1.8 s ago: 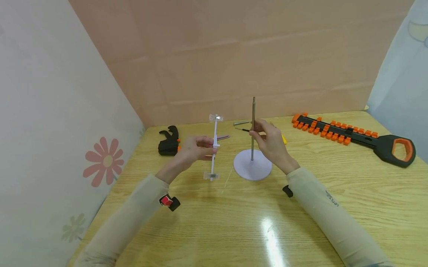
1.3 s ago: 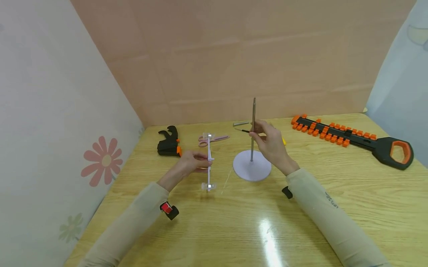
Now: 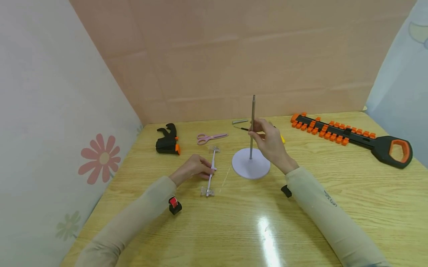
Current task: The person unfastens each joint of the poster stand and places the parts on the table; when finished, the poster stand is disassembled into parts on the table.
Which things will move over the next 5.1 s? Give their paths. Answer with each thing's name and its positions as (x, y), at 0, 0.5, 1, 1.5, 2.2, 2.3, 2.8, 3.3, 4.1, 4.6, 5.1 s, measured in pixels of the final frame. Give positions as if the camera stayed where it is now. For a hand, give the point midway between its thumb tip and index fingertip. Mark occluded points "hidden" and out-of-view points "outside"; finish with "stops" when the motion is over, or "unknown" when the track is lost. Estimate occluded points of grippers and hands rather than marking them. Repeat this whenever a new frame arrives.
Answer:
left hand: (216, 171) (216, 171) (242, 161) (250, 165) (248, 165) (248, 165) (247, 167) stops

